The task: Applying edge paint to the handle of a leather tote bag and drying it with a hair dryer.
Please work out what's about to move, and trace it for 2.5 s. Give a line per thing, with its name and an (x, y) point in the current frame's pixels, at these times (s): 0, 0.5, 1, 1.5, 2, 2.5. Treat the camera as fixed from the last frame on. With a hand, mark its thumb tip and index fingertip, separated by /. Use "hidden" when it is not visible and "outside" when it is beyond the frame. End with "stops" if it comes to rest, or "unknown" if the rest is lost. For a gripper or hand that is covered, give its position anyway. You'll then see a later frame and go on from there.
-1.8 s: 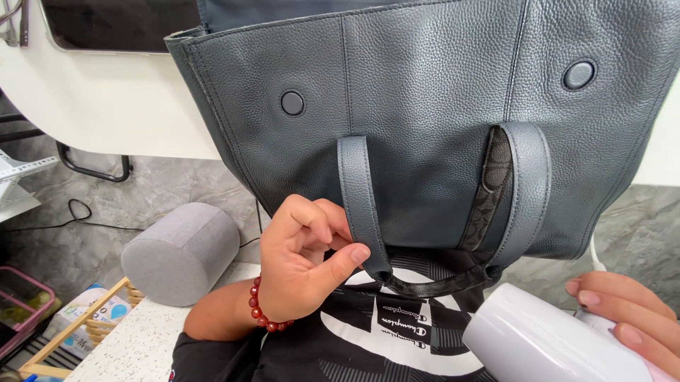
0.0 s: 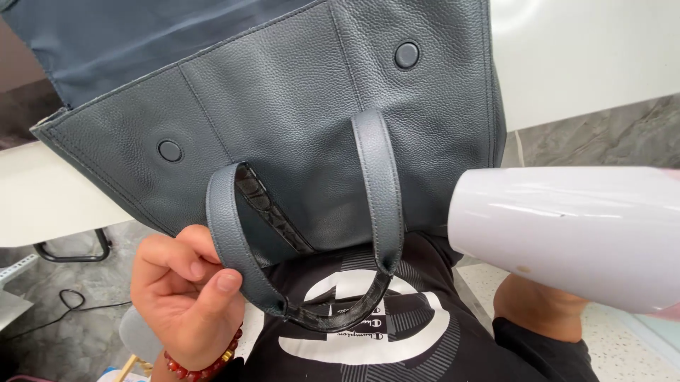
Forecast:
pink and white hair dryer: hidden hidden hidden (431, 293) (438, 244) (423, 250)
dark leather tote bag: (303, 127) (311, 127) (300, 146) (255, 174) (245, 182) (249, 181)
left hand: (231, 275)/(200, 275) (225, 267)/(198, 270) (251, 268)/(212, 270) (241, 284)/(211, 282) (251, 293)/(215, 292) (253, 295)/(216, 295)

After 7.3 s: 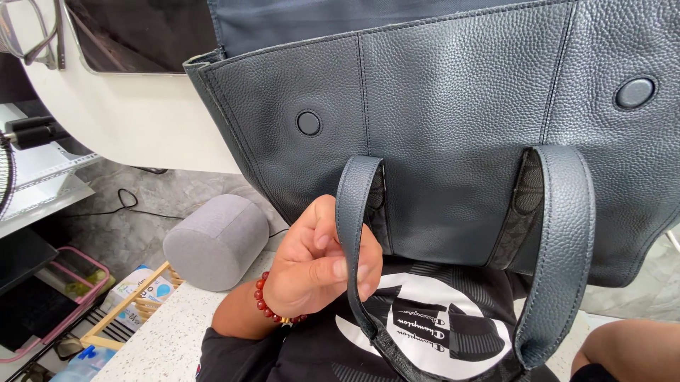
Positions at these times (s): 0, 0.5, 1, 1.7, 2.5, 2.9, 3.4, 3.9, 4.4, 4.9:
pink and white hair dryer: hidden hidden (536, 247) (602, 142) (539, 192) (605, 244) (660, 268) (644, 259) (588, 351) (479, 375)
dark leather tote bag: (452, 133) (455, 139) (440, 111) (381, 148) (360, 143) (367, 134) (369, 136) (371, 149) (379, 147) (379, 147)
left hand: (344, 261)/(322, 240) (345, 267)/(327, 242) (346, 271)/(329, 243) (341, 272)/(306, 262) (345, 277)/(309, 266) (344, 277)/(313, 262) (326, 267)/(304, 259) (331, 271)/(309, 271) (242, 220)/(226, 219) (189, 256)/(174, 248)

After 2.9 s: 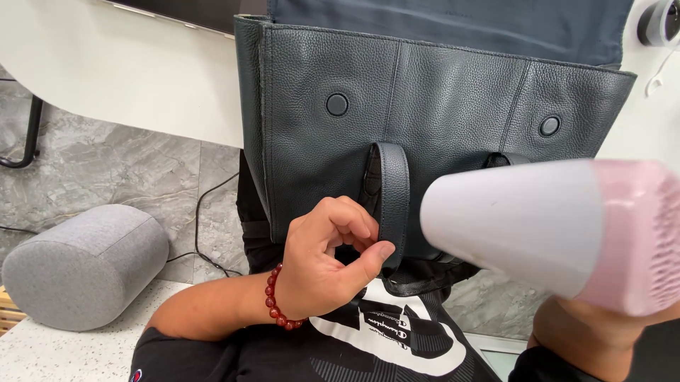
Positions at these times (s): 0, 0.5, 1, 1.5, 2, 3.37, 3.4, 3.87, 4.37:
pink and white hair dryer: (563, 228) (580, 252) (579, 241) (580, 284) (488, 330) (545, 339) (544, 338) (522, 329) (520, 244)
dark leather tote bag: (430, 127) (443, 126) (453, 133) (459, 132) (459, 132) (491, 139) (491, 139) (495, 140) (478, 137)
left hand: (386, 250)/(366, 232) (376, 238)/(376, 221) (390, 237)/(393, 227) (305, 188)/(289, 185) (283, 205)/(273, 194) (416, 231)/(431, 231) (416, 231)/(431, 231) (407, 223)/(419, 222) (390, 176)/(420, 179)
right hand: (613, 236)/(629, 200) (653, 282)/(629, 241) (619, 233)/(617, 197) (578, 309)/(605, 266) (504, 289)/(531, 283) (527, 296)/(573, 283) (530, 299)/(575, 278) (525, 270)/(556, 270) (531, 249)/(567, 231)

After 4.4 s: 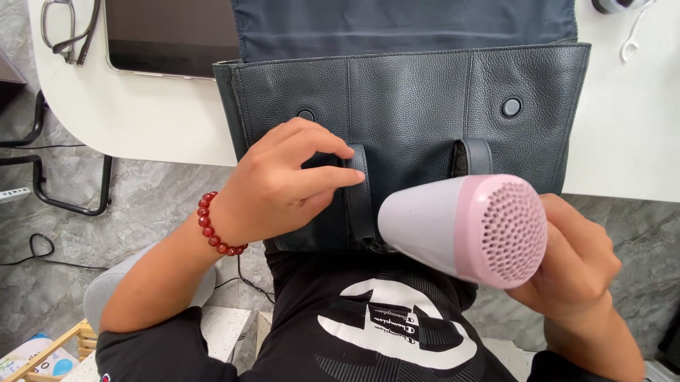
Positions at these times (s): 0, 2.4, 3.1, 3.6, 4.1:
pink and white hair dryer: (465, 228) hidden hidden (482, 231) (478, 193)
dark leather tote bag: (406, 136) (415, 118) (409, 123) (392, 111) (379, 103)
left hand: (334, 177)/(353, 175) (411, 237)/(383, 264) (379, 283)/(395, 281) (354, 271)/(372, 275) (346, 270)/(361, 272)

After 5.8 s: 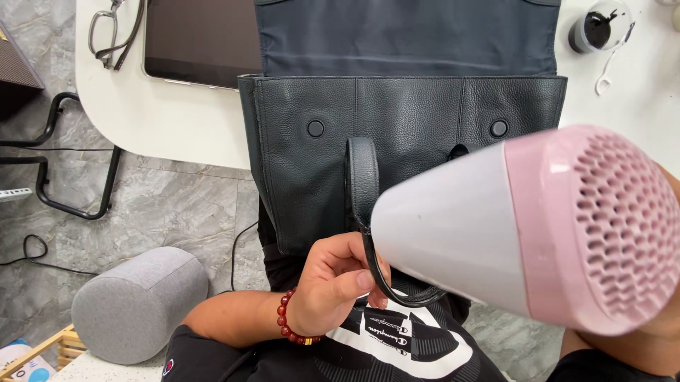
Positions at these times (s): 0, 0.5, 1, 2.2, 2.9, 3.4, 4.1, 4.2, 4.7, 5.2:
pink and white hair dryer: hidden hidden (530, 192) (490, 176) (488, 135) (516, 128) (485, 237) (491, 203) (506, 188) (500, 204)
dark leather tote bag: (406, 143) (398, 150) (392, 145) (403, 136) (380, 129) (389, 142) (409, 145) (411, 145) (402, 141) (398, 143)
left hand: (366, 273)/(373, 274) (367, 278)/(376, 278) (363, 277)/(370, 277) (367, 287)/(378, 289) (366, 277)/(378, 291) (366, 279)/(379, 293) (369, 277)/(380, 284) (371, 275)/(380, 284) (367, 274)/(377, 283) (368, 270)/(377, 282)

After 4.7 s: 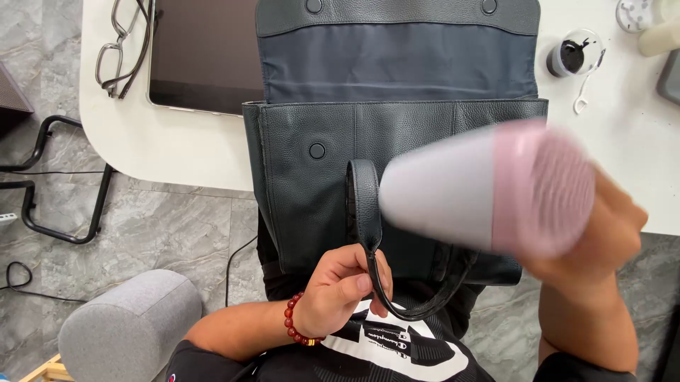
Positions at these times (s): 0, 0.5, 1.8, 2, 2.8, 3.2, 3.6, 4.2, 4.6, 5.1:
pink and white hair dryer: (489, 191) (484, 206) (488, 164) (472, 190) (496, 300) (482, 330) (487, 325) (471, 321) (464, 314) (472, 308)
dark leather tote bag: (393, 151) (389, 153) (378, 154) (396, 151) (390, 156) (376, 161) stops
left hand: (364, 276)/(374, 285) (366, 273)/(373, 284) (355, 286)/(364, 291) (357, 285)/(366, 288) (360, 290)/(372, 287) (357, 294)/(369, 291) (354, 291)/(365, 291) (362, 293)/(370, 290) (354, 290)/(367, 291) (359, 285)/(371, 285)
right hand: (498, 188)/(539, 144) (492, 200)/(532, 161) (495, 186)/(518, 151) (489, 195)/(520, 148) (522, 292)/(537, 250) (493, 307)/(517, 300) (491, 295)/(521, 293) (473, 288)/(505, 285) (463, 272)/(494, 268) (495, 299)/(511, 263)

